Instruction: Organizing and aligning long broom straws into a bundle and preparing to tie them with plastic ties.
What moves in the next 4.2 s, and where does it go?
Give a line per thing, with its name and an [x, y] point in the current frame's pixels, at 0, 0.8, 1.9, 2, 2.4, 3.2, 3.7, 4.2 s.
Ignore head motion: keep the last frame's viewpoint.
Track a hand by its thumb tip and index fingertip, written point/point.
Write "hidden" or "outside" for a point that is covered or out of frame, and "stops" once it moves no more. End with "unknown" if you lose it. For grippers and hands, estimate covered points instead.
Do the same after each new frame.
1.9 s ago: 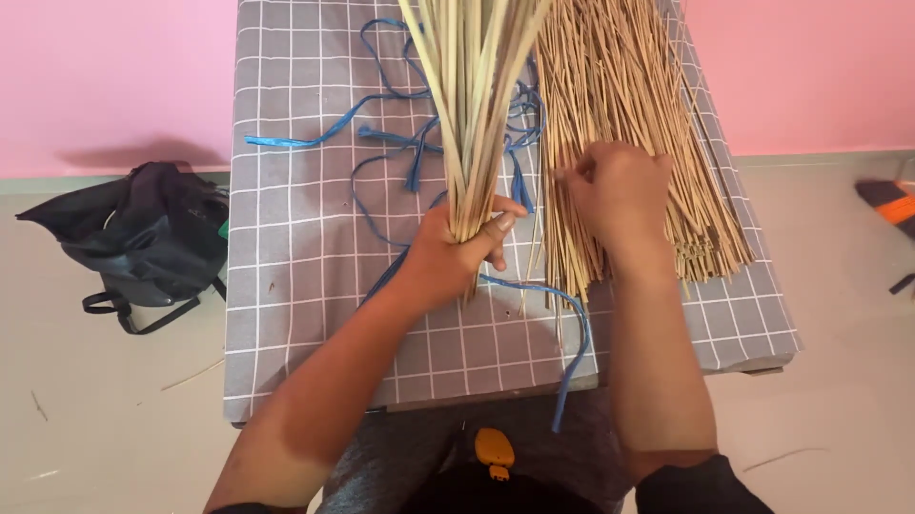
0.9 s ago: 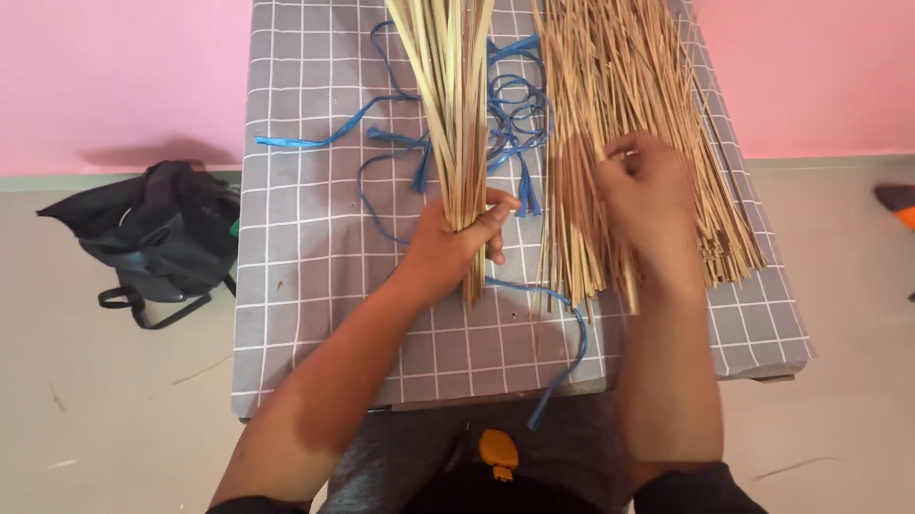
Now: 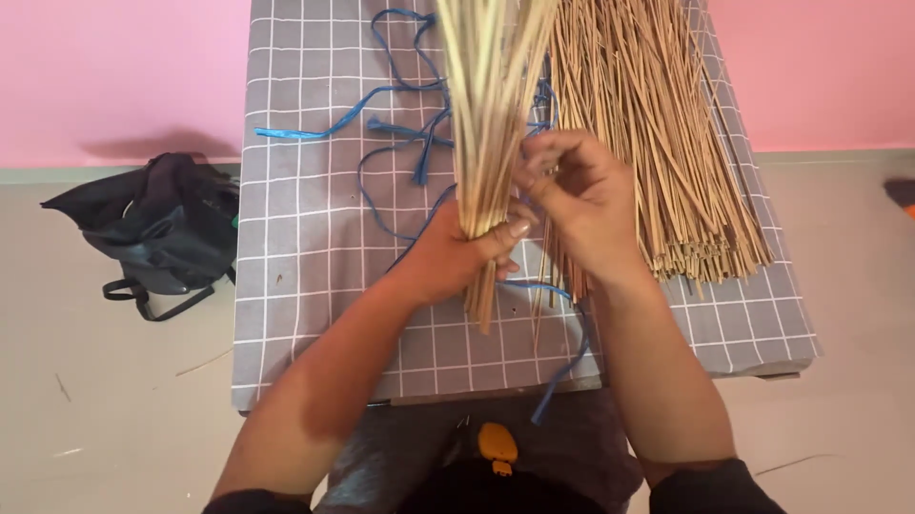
bundle of broom straws: [486, 128] [463, 119] [456, 122] [447, 124] [470, 121] [629, 118] [432, 106] [391, 107]
single broom straw: hidden hidden [543, 123] [526, 125] [510, 122] hidden hidden hidden
left hand: [522, 227]/[527, 214] [506, 207]/[511, 198] [508, 199]/[518, 189] [502, 191]/[513, 181] [518, 212]/[518, 187] [509, 248]/[522, 228] [492, 186]/[483, 210] [495, 192]/[490, 194]
right hand: [516, 172]/[527, 140] [574, 187]/[587, 187] [532, 174]/[547, 134] [514, 173]/[527, 133] [499, 185]/[500, 175] [596, 229]/[532, 108] [578, 164]/[543, 124] [467, 246]/[495, 139]

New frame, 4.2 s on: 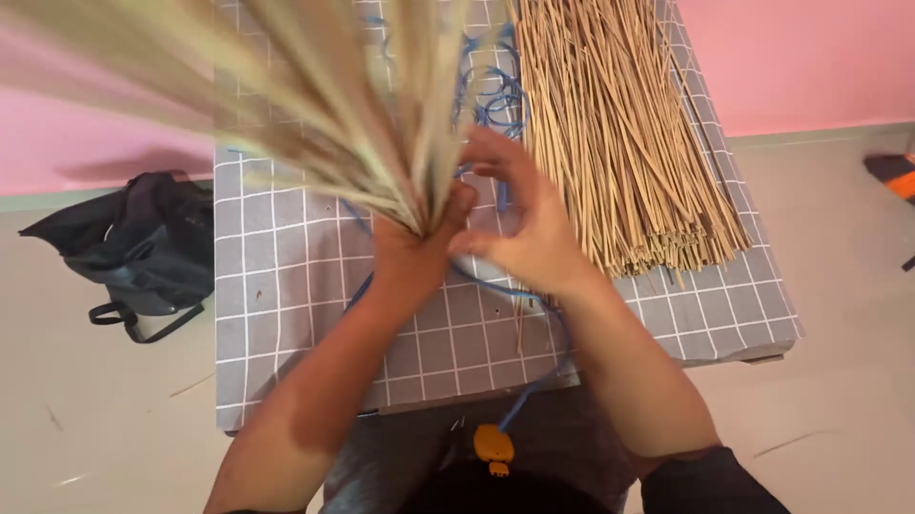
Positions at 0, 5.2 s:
bundle of broom straws: [357, 114] [513, 112]
right hand: [439, 249]/[462, 141] [435, 212]/[435, 202]

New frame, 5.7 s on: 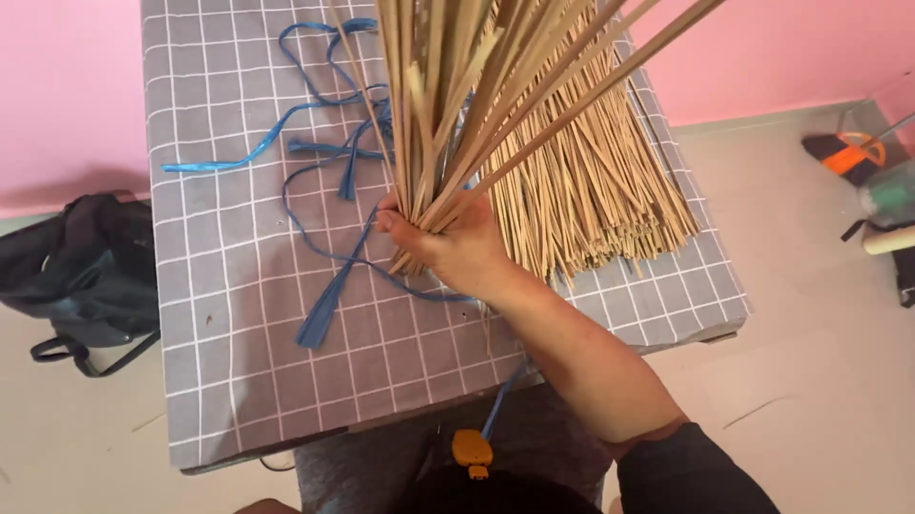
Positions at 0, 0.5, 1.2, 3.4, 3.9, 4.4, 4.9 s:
bundle of broom straws: [455, 114] [448, 109] [414, 65] [129, 21] [229, 103] [278, 81] [274, 94]
right hand: [382, 216]/[383, 205] [382, 215]/[383, 204] [363, 214]/[371, 200] unknown

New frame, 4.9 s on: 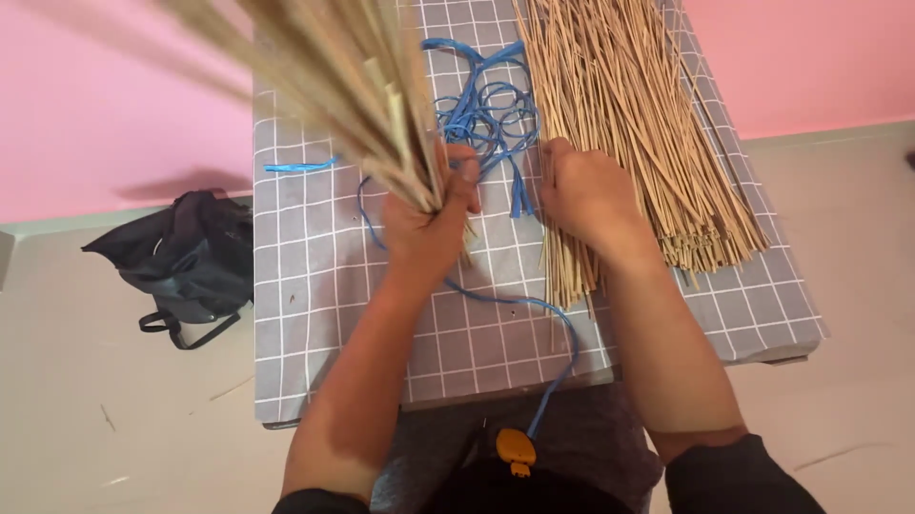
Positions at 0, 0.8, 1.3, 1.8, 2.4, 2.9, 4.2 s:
bundle of broom straws: [375, 107] [428, 125] [420, 123] [409, 120] [431, 126] [467, 126] [401, 118]
single broom straw: hidden hidden hidden hidden [530, 141] [510, 137] hidden
left hand: [470, 165]/[470, 153] [484, 172]/[492, 174] [483, 172]/[491, 167] [479, 172]/[488, 160] [489, 179]/[500, 175] [517, 195]/[520, 183] [492, 183]/[498, 177]
right hand: [550, 183]/[555, 152] [544, 149]/[565, 90] [615, 127]/[618, 127] [607, 171]/[608, 131] [536, 169]/[553, 99] [517, 184]/[519, 143] [653, 155]/[652, 160]

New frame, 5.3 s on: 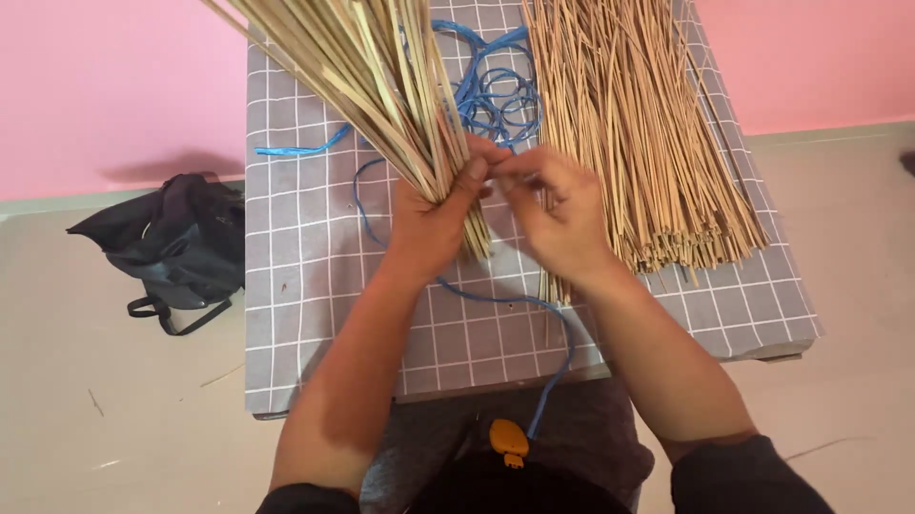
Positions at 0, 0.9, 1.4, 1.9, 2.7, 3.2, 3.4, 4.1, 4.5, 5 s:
bundle of broom straws: [400, 107] [560, 83] [530, 91] [552, 99] [529, 98] [466, 120] [477, 117] [476, 119] [491, 121] [464, 123]
left hand: [482, 156]/[492, 142] [516, 211]/[498, 176] [500, 204]/[489, 187] [518, 206]/[491, 178] [509, 209]/[509, 193] [506, 186]/[509, 179] [512, 193]/[514, 186] [522, 184]/[518, 200] [521, 195]/[513, 195] [511, 166]/[515, 168]
right hand: [499, 179]/[496, 170] [464, 132]/[463, 87] [437, 144]/[446, 83] [453, 121]/[471, 93] [459, 130]/[461, 87] [568, 134]/[591, 122] [566, 167]/[568, 138] [534, 141]/[541, 89] [523, 146]/[529, 120] [529, 134]/[534, 113]

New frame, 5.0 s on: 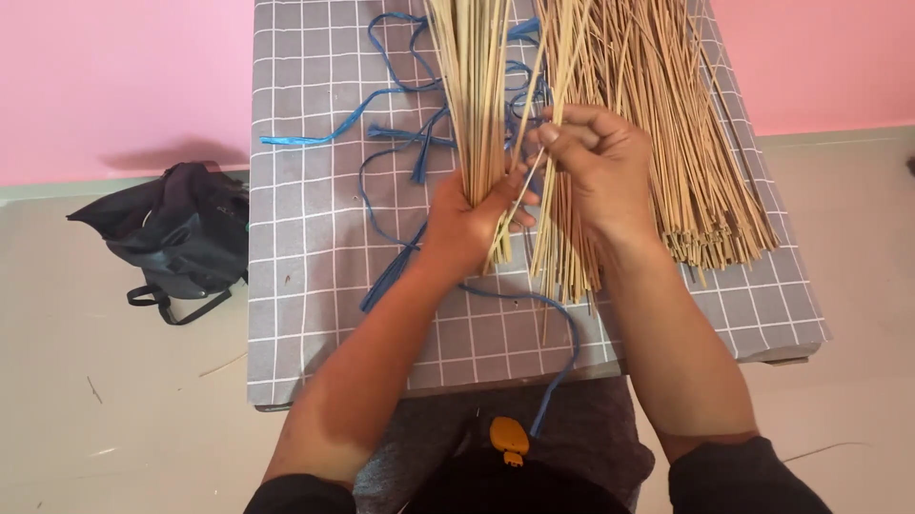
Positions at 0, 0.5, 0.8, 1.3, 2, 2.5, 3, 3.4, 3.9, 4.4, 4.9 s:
bundle of broom straws: [478, 114] [519, 116] [497, 115] [536, 116] [646, 106] [525, 96] [520, 101] [533, 98] [512, 108] [493, 115] [477, 114]
few broom straws: [556, 114] [570, 113] [581, 115] hidden hidden hidden hidden hidden hidden hidden hidden
single broom straw: hidden hidden hidden hidden hidden hidden hidden hidden hidden [602, 126] [523, 143]
left hand: [524, 160]/[527, 162] [540, 202]/[533, 197] [531, 191]/[525, 186] [546, 222]/[541, 205] [554, 225]/[528, 188] [514, 193]/[516, 187] [524, 183]/[523, 180] [529, 187]/[527, 178] [528, 189]/[528, 180] [534, 187]/[532, 185] [523, 198]/[521, 193]
right hand: [543, 127]/[549, 106] [555, 126]/[569, 112] [571, 119]/[583, 109] [538, 147]/[560, 83] [495, 176]/[511, 133] [475, 187]/[477, 146] [521, 154]/[513, 132] [634, 135]/[665, 141] [648, 136]/[655, 141] [602, 128]/[602, 135] [510, 159]/[513, 162]

